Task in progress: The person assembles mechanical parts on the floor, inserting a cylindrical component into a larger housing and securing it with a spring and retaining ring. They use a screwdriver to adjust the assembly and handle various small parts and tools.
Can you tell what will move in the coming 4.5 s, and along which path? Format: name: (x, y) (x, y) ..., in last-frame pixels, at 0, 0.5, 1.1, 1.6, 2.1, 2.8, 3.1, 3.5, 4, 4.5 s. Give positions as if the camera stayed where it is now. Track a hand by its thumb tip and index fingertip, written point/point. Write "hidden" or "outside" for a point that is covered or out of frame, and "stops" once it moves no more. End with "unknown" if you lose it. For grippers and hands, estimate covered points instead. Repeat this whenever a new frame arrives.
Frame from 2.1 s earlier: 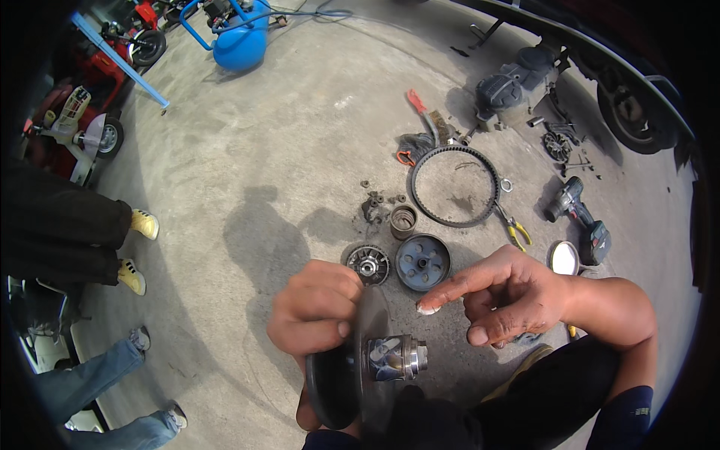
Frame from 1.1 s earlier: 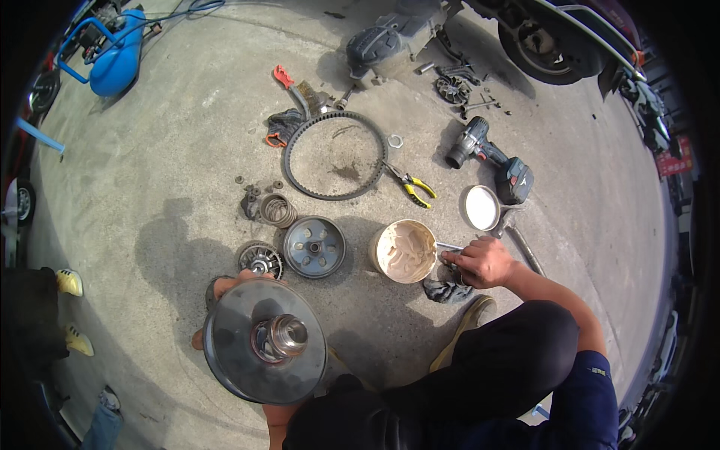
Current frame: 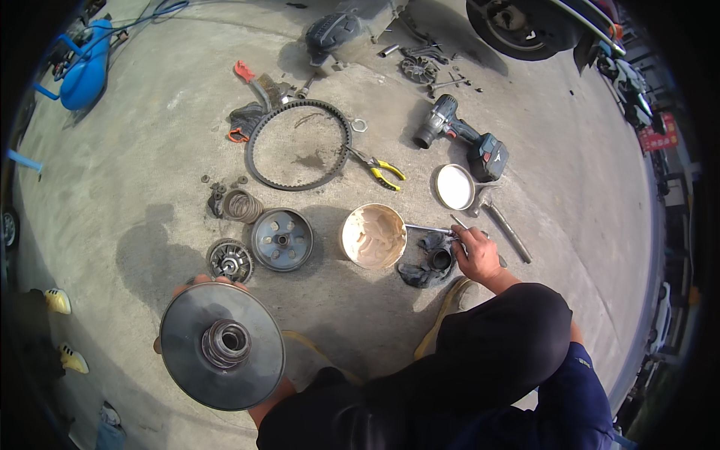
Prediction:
steel double-disc pulley assembly: (223, 345) (228, 343) (243, 335) (265, 337) (269, 334) (268, 332) (266, 332) (266, 334) (258, 337) (255, 336)
flanged metal sleeve: (441, 260) (441, 260) (434, 260) (404, 244) (168, 361) (202, 344) (210, 344) (229, 344) (215, 343) (208, 343)
left hand: (170, 335)/(175, 287) (180, 327)/(188, 280) (188, 327)/(209, 276) (212, 304)/(235, 284) (219, 299)/(254, 284) (195, 311)/(254, 284) (194, 313)/(251, 288) (193, 315)/(251, 292) (214, 309)/(237, 299) (250, 322)/(230, 305)
right hand: (454, 249)/(451, 230) (447, 258)/(444, 245) (439, 275)/(434, 246) (454, 252)/(440, 204) (342, 321)/(281, 311) (319, 285)/(281, 268) (318, 292)/(284, 271) (329, 328)/(315, 285) (312, 317)/(303, 286) (303, 295)/(277, 279)

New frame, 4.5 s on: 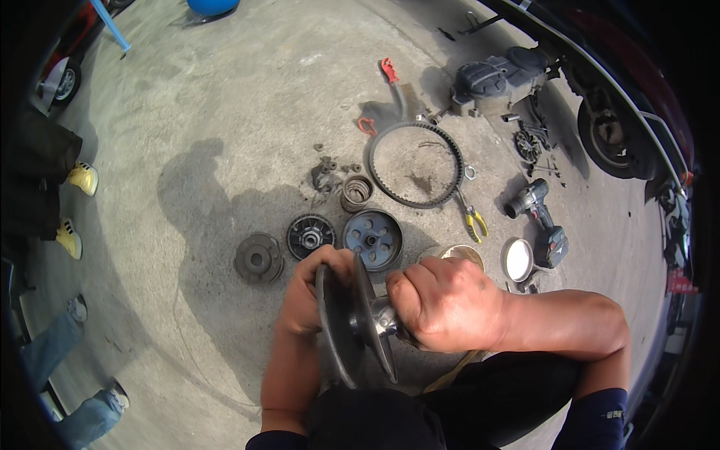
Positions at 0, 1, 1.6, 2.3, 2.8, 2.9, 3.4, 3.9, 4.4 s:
steel double-disc pulley assembly: (357, 322) (356, 325) (351, 329) (352, 327) (351, 326) (351, 325) (340, 331) stops
flanged metal sleeve: (404, 319) (397, 311) (385, 319) (388, 319) (386, 321) (386, 319) hidden hidden hidden
left hand: (361, 307)/(339, 282) (347, 333)/(333, 285) (347, 336)/(325, 292) (350, 334)/(329, 290) (349, 319)/(326, 288) (347, 318)/(325, 288) (332, 313)/(313, 297) (325, 299)/(312, 293) (323, 308)/(308, 297)
right hand: (416, 300)/(404, 277) (411, 335)/(412, 301) (395, 319)/(381, 287) (396, 331)/(396, 301) (398, 339)/(391, 297) (399, 341)/(390, 301) (386, 301)/(384, 286) (395, 319)/(384, 293) (381, 306)/(375, 284)

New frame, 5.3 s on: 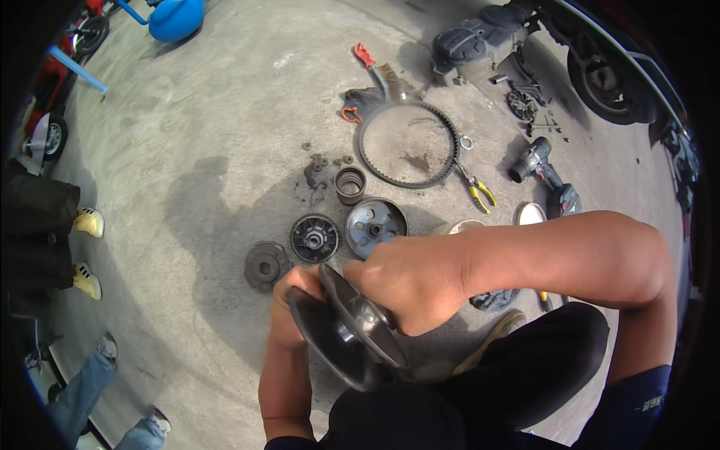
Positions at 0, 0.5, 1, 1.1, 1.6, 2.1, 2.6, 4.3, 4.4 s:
steel double-disc pulley assembly: (345, 328) (344, 329) (349, 327) (346, 327) (350, 328) (345, 329) (346, 328) (367, 310) (369, 310)
dirty grey rag: (494, 299) (494, 299) (494, 299) (494, 299) (494, 299) (494, 299) (494, 299) (525, 274) (527, 275)
left hand: (328, 304)/(317, 298) (318, 301)/(315, 299) (314, 292)/(315, 293) (323, 302)/(319, 296) (318, 296)/(320, 297) (328, 289)/(322, 300) (339, 318)/(325, 293) (393, 279)/(365, 259) (395, 278)/(366, 259)
right hand: (396, 309)/(387, 293) (393, 309)/(389, 292) (385, 297)/(382, 280) (389, 298)/(385, 281) (406, 321)/(402, 312) (378, 303)/(368, 282) (404, 344)/(392, 322) (541, 276)/(541, 259) (545, 275)/(543, 260)

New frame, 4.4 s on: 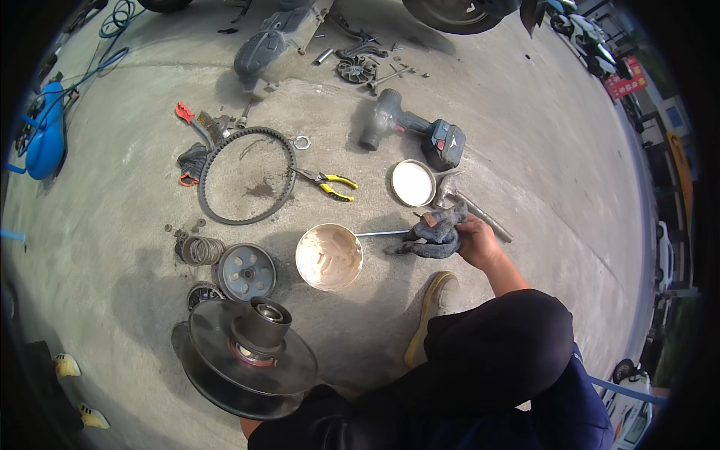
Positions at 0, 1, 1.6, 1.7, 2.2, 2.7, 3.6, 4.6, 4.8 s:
steel double-disc pulley assembly: (250, 358) (323, 303) (336, 296) (340, 295) (397, 267) (404, 266) (417, 279) (360, 299) (370, 277)
flanged metal sleeve: (263, 324) (346, 278) (365, 280) (369, 282) (415, 259) hidden hidden hidden hidden
dirty grey rag: (434, 233) (437, 239) (442, 230) (443, 221) (445, 218) (434, 242) (439, 230) (435, 212) (432, 211)
left hand: (255, 323)/(230, 314) (337, 274)/(302, 264) (342, 266)/(319, 254) (347, 266)/(329, 257) (394, 256)/(372, 248) (403, 248)/(392, 239) (411, 278)/(391, 260) (340, 258)/(344, 247) (358, 243)/(350, 245)
right hand: (453, 225)/(447, 209) (456, 255)/(461, 247) (465, 236)/(466, 228) (460, 235)/(462, 226) (454, 236)/(459, 228) (442, 276)/(430, 245) (429, 265)/(426, 248) (415, 252)/(416, 236) (409, 247)/(410, 231)

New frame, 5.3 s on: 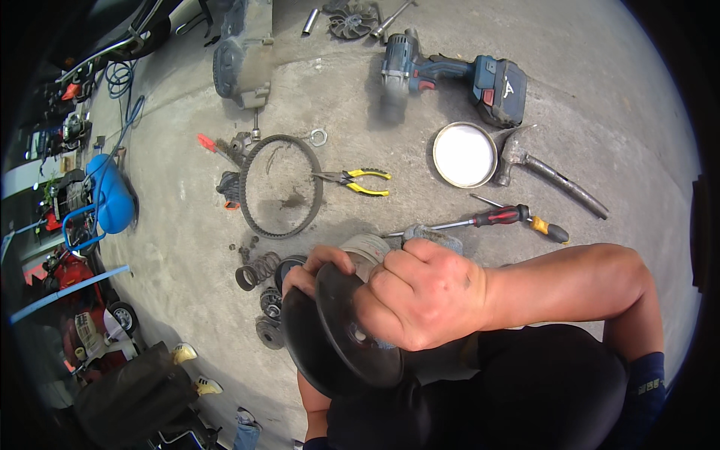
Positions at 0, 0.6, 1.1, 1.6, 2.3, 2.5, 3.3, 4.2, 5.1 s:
steel double-disc pulley assembly: (339, 332) (332, 334) (332, 329) (332, 325) (334, 317) (342, 316) (367, 287) (291, 292) (297, 293)
flanged metal sleeve: hidden (371, 317) (358, 321) (360, 321) (362, 317) (366, 314) (353, 285) (300, 259) (309, 260)
dirty grey rag: (432, 238) (439, 297) (438, 213) stops
left hand: (349, 302)/(331, 304) (338, 297)/(319, 287) (362, 302)/(330, 279) (353, 301)/(330, 280) (352, 311)/(339, 271) (381, 313)/(346, 267) (355, 255)/(351, 239) (327, 278)/(311, 250) (337, 272)/(316, 258)
right hand: (390, 303)/(383, 293) (457, 294)/(439, 259) (386, 347)/(341, 318) (370, 339)/(354, 296) (371, 335)/(339, 289) (366, 329)/(351, 285) (378, 314)/(348, 299) (389, 295)/(335, 306) (353, 301)/(309, 299)

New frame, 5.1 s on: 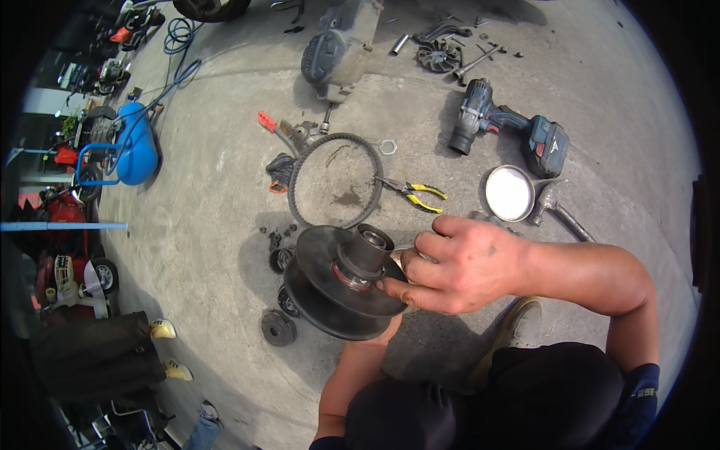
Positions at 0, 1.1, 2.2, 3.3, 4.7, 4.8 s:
steel double-disc pulley assembly: (344, 282) (299, 323) (322, 393) (323, 371) (357, 332) (357, 332)
flanged metal sleeve: (366, 252) (317, 296) (369, 370) (372, 354) hidden hidden
left hand: (388, 270)/(375, 251) (273, 275)/(284, 254) (305, 375)/(301, 367) (307, 355)/(300, 357) (337, 292)/(335, 300) (335, 294)/(335, 303)
right hand: (426, 288)/(390, 277) (474, 306)/(446, 293) (374, 407)/(327, 351) (437, 355)/(376, 300) (381, 309)/(356, 284) (383, 312)/(358, 287)

